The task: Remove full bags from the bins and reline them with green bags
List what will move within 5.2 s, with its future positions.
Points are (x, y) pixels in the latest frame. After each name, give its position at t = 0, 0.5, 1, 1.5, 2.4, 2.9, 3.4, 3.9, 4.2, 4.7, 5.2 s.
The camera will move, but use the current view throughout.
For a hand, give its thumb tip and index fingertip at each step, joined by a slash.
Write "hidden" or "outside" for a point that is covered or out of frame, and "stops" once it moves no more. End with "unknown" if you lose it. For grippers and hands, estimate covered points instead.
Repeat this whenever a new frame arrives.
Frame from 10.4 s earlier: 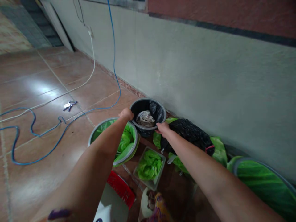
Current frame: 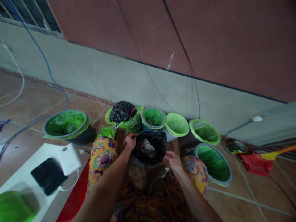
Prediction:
left hand: (134, 138)/(135, 135) (142, 133)/(141, 133) (156, 127)/(155, 127) (158, 128)/(159, 130) (157, 143)/(159, 145) (155, 135)/(154, 139) (153, 136)/(156, 138) (154, 135)/(154, 136) (153, 134)/(152, 136) (149, 133)/(147, 136) (157, 138)/(157, 138)
right hand: (165, 156)/(166, 153) (164, 139)/(164, 137) (155, 128)/(154, 124) (158, 120)/(158, 125) (162, 120)/(161, 121) (156, 139)/(157, 143) (158, 137)/(154, 136) (155, 139)/(151, 137) (157, 135)/(155, 136) (163, 139)/(160, 141) (155, 132)/(157, 137)

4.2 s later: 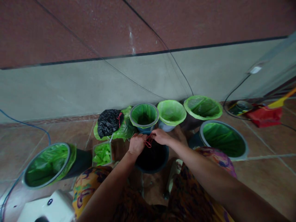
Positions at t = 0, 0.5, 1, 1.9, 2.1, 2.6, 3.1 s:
left hand: (146, 138)/(146, 140) (142, 139)/(140, 144) (151, 143)/(152, 142) (149, 141)/(149, 141) (149, 142)/(149, 141) (148, 145)/(151, 143) (145, 141)/(150, 139)
right hand: (152, 138)/(150, 140) (159, 139)/(158, 142) (147, 137)/(151, 142) (152, 136)/(152, 139) (152, 141)/(152, 143) (155, 142)/(153, 144) (151, 142)/(146, 144)

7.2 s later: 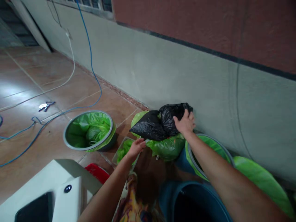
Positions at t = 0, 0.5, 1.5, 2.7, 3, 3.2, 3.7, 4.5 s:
black trash bag with red drawstring: (175, 118) (167, 124) (168, 121) stops
green plastic bag: (125, 151) (125, 151) (129, 150) (175, 141) (241, 183) outside outside outside
left hand: (145, 142)/(144, 140) (126, 160)/(123, 155) (132, 162)/(127, 155) (140, 156)/(138, 153) (200, 178)/(187, 131) outside/(244, 163) outside outside
right hand: (175, 117)/(186, 110) (156, 130)/(159, 127) (134, 146)/(132, 146) (189, 144)/(195, 145) outside unknown

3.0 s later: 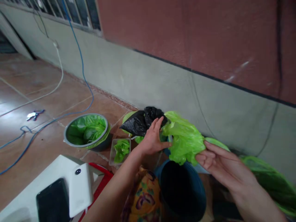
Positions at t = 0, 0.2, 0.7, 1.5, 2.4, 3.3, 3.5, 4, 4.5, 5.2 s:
green plastic bag: (183, 139) (246, 181) outside outside outside outside outside outside outside outside
left hand: (169, 146)/(161, 119) (201, 158)/(190, 132) (198, 194)/(189, 182) (186, 186)/(181, 181) unknown
right hand: (202, 144)/(208, 146) (267, 189)/(269, 189) (256, 198)/(252, 193) (227, 186)/(224, 179) (261, 206)/(259, 191) (223, 198)/(214, 192) (227, 191)/(220, 186) outside/(204, 203) (223, 204)/(215, 197) (227, 221)/(215, 210)

